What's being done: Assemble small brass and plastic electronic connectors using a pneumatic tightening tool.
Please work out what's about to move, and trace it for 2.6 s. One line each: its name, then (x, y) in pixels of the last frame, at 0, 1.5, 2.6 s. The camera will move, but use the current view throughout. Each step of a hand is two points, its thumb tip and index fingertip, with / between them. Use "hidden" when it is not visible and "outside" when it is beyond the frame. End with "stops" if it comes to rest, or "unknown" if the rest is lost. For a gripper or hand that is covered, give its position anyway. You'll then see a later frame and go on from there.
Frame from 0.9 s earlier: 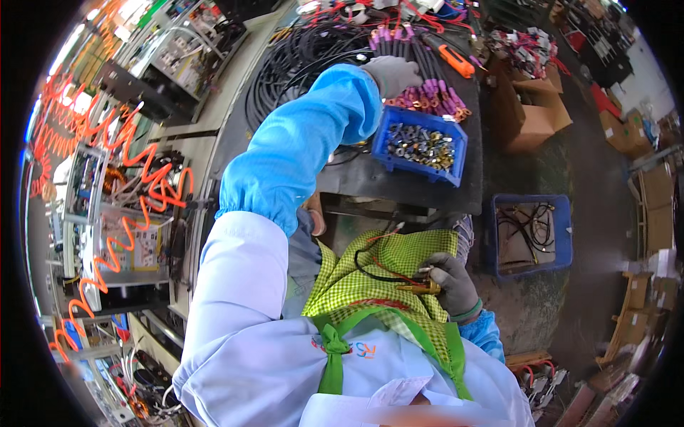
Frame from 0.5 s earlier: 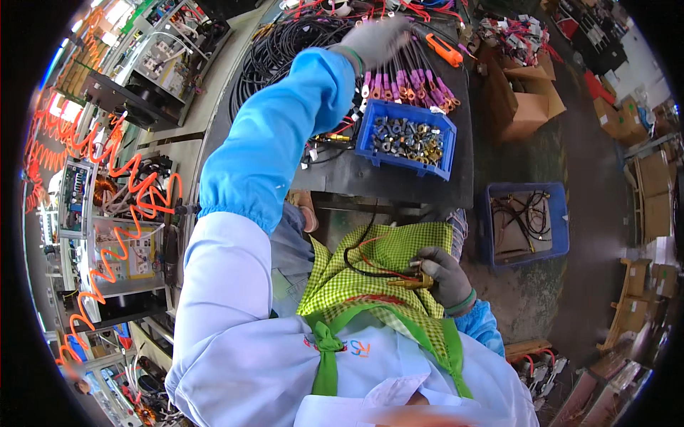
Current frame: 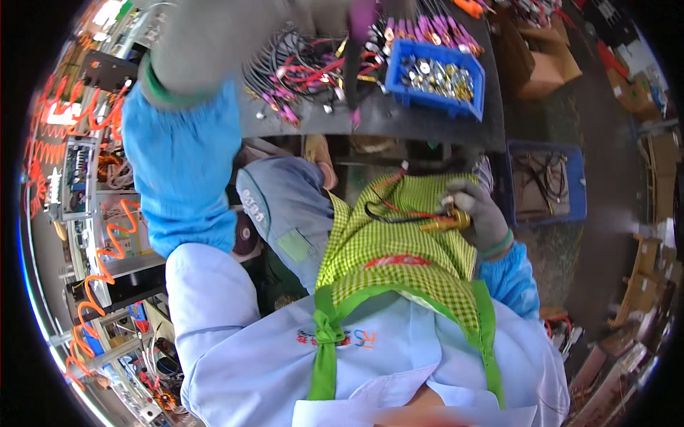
brass connector with black and red wires: (451, 221) (425, 226) (431, 198)
short black cable with pink ends: (354, 59) hidden (397, 211)
left hand: outside (411, 218)/(418, 203) (406, 202)/(423, 169)
right hand: (464, 199)/(453, 190) (443, 204)/(424, 195) (439, 175)/(427, 169)

